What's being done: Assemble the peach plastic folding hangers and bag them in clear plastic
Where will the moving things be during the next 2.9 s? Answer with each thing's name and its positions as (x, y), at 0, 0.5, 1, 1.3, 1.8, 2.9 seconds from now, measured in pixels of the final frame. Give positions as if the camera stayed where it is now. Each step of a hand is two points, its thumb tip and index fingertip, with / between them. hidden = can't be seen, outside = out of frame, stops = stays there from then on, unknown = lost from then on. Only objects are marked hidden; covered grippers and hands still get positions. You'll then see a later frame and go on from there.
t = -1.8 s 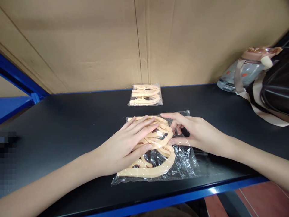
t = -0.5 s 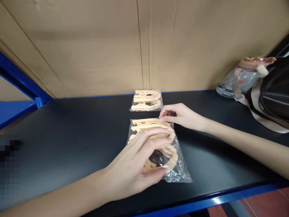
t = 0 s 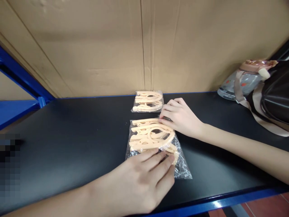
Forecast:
clear plastic bag of peach folding hangers: (153, 145) (154, 147) (152, 124) (149, 87) (148, 97) (149, 98)
left hand: (171, 181)/(176, 168) (169, 171)/(177, 167) (166, 155)/(175, 146) (156, 106)/(164, 100) (153, 108)/(161, 103) (162, 143)/(156, 119)
right hand: (158, 118)/(163, 120) (157, 131)/(160, 128) (160, 119)/(148, 108) (154, 82)/(151, 84) (151, 91)/(151, 80) (165, 113)/(159, 101)

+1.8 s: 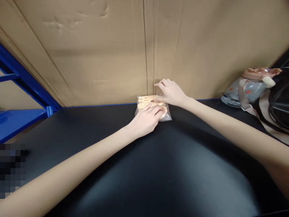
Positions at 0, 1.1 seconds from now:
left hand: (157, 117)/(165, 112) (168, 156)/(160, 128)
right hand: (155, 99)/(155, 88) (170, 123)/(163, 110)

